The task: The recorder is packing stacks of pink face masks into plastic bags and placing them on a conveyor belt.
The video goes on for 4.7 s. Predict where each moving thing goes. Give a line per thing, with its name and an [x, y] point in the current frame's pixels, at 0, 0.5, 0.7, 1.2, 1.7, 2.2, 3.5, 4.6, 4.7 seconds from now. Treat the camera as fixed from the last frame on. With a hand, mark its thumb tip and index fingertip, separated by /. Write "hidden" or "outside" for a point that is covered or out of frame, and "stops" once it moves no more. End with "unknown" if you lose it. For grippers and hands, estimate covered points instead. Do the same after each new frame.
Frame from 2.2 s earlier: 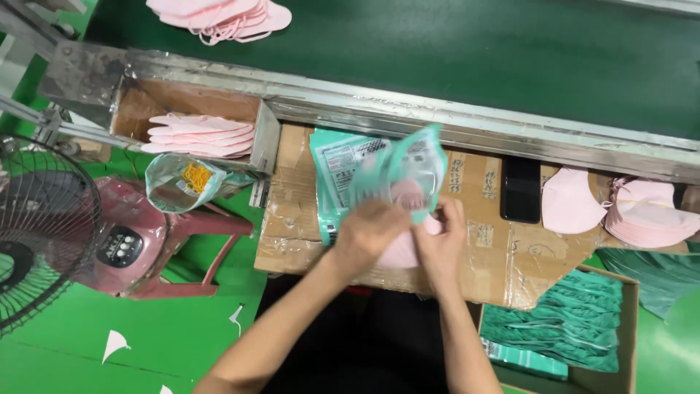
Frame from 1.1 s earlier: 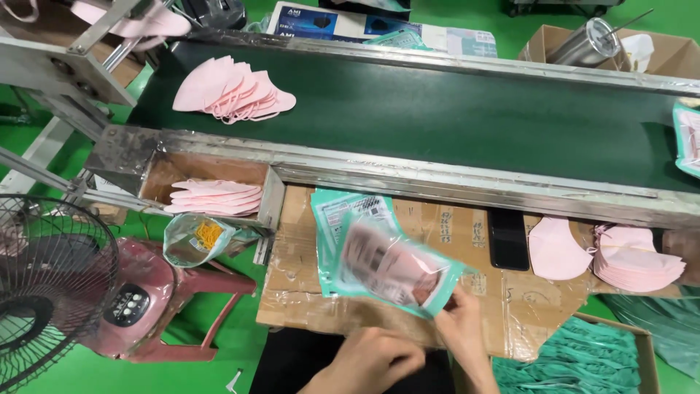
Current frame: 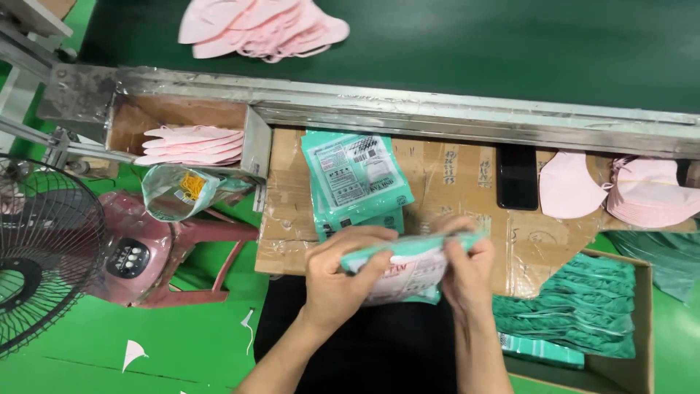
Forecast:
teal printed plastic bag: [407, 268] [409, 261] [410, 261] outside hidden hidden hidden hidden hidden
teal printed plastic bag: [357, 173] [357, 173] [357, 173] [357, 173] [357, 173] [357, 173] [357, 173] [373, 153] [386, 171]
stack of pink face masks: [262, 26] [262, 26] [262, 26] [334, 23] [475, 200] [461, 233] [405, 215] [404, 216] [401, 194]
left hand: [381, 248]/[383, 242] [380, 242]/[380, 237] [399, 249]/[397, 244] [383, 78]/[361, 9] [471, 224]/[494, 198] [443, 262]/[430, 198] [381, 207]/[382, 188] [386, 220]/[383, 207] [401, 235]/[403, 223]
right hand: [443, 238]/[441, 238] [448, 236]/[446, 240] [429, 244]/[428, 243] [666, 196]/[659, 175] [484, 207]/[517, 168] [449, 258]/[495, 205] [414, 201]/[414, 188] [418, 240]/[413, 229] [419, 239]/[412, 234]

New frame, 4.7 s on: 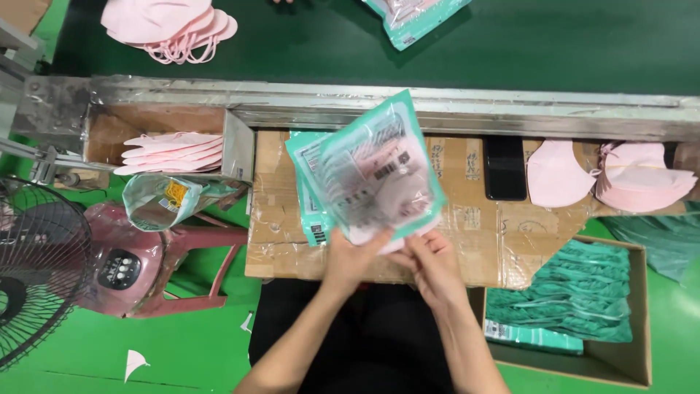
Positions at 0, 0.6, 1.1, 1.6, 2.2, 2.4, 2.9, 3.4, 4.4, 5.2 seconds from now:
teal printed plastic bag: [372, 170] [395, 225] [406, 258] [393, 257] [394, 268] [352, 241] outside outside hidden hidden
stack of pink face masks: [383, 192] [402, 227] [401, 266] [400, 268] [418, 268] [427, 268] outside outside hidden hidden
left hand: [389, 233]/[390, 221] [389, 233]/[390, 218] [367, 231]/[369, 220] [390, 251]/[390, 243] [402, 266]/[400, 259] [344, 235]/[346, 222] [365, 244]/[373, 234] [394, 284]/[400, 250] [405, 285]/[409, 250] [395, 253]/[399, 241]
right hand: [409, 237]/[402, 231] [433, 233]/[446, 216] [463, 224]/[463, 222] [421, 245]/[428, 245] [413, 273]/[423, 259] [459, 263]/[460, 247] [640, 174]/[617, 162] [408, 233]/[408, 227] [421, 234]/[419, 225] [434, 232]/[434, 222]

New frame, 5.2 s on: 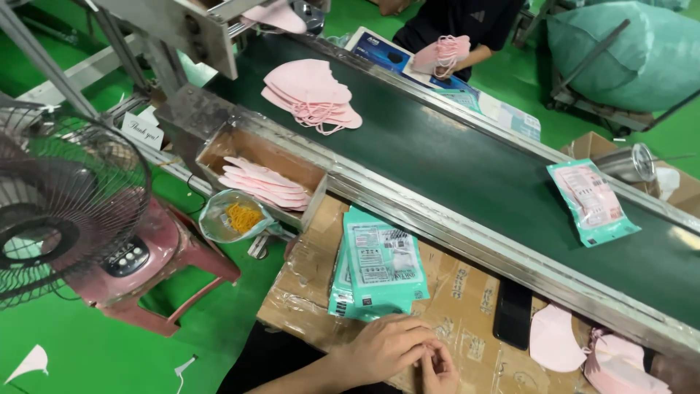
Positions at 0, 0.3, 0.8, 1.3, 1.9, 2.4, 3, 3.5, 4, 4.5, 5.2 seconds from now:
teal printed plastic bag: [385, 258] [385, 258] [385, 258] [385, 258] [385, 258] [385, 258] [385, 258] [385, 258] [377, 247] [420, 272] [426, 288]
stack of pink face masks: [311, 95] [311, 95] [311, 95] [311, 95] [458, 212] [469, 355] [469, 363] [467, 349] [411, 302] [418, 327] [431, 293]
left hand: [424, 350]/[430, 339] [417, 332]/[424, 320] unknown
right hand: [423, 349]/[425, 338] [427, 346]/[426, 337] [425, 349]/[423, 342] [419, 351]/[419, 344] [476, 345]/[510, 325] [456, 376]/[466, 353] [448, 373]/[478, 343] [477, 362]/[486, 346] [429, 298]/[429, 289] [427, 317]/[440, 308] [419, 331]/[413, 319]

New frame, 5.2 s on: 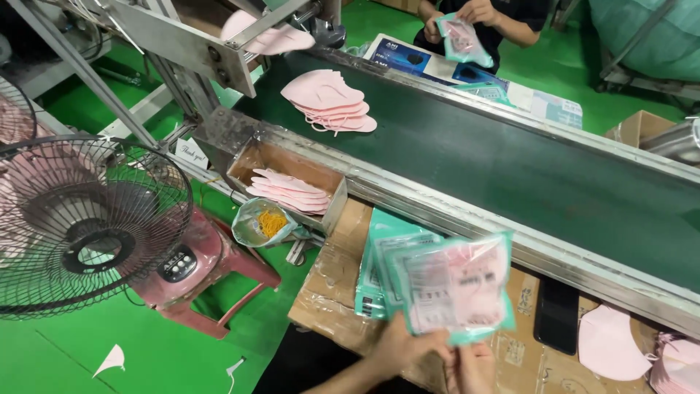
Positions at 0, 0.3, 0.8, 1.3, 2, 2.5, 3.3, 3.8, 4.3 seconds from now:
teal printed plastic bag: [457, 287] [451, 303] [449, 354] [452, 367] [469, 343] hidden hidden hidden hidden
stack of pink face masks: [462, 291] [447, 303] [443, 362] [445, 376] [456, 350] hidden hidden hidden hidden
stack of pink face masks: [327, 102] [327, 102] [327, 102] [327, 102] [327, 102] [424, 132] [505, 350] [505, 360] [514, 345]
left hand: [436, 327]/[435, 309] [453, 384]/[461, 371] [422, 318]/[419, 309] [438, 335]/[436, 328] [461, 302]/[454, 292] [444, 150]/[450, 139] [485, 370]/[499, 325] [487, 392]/[492, 319] [433, 326]/[442, 313]
right hand: [455, 331]/[448, 318] [469, 340]/[484, 321] [509, 342]/[511, 331] [489, 347]/[493, 337] [492, 367]/[485, 348] [672, 342]/[670, 328] [488, 381]/[551, 333] [479, 381]/[545, 351] [529, 368]/[531, 351]

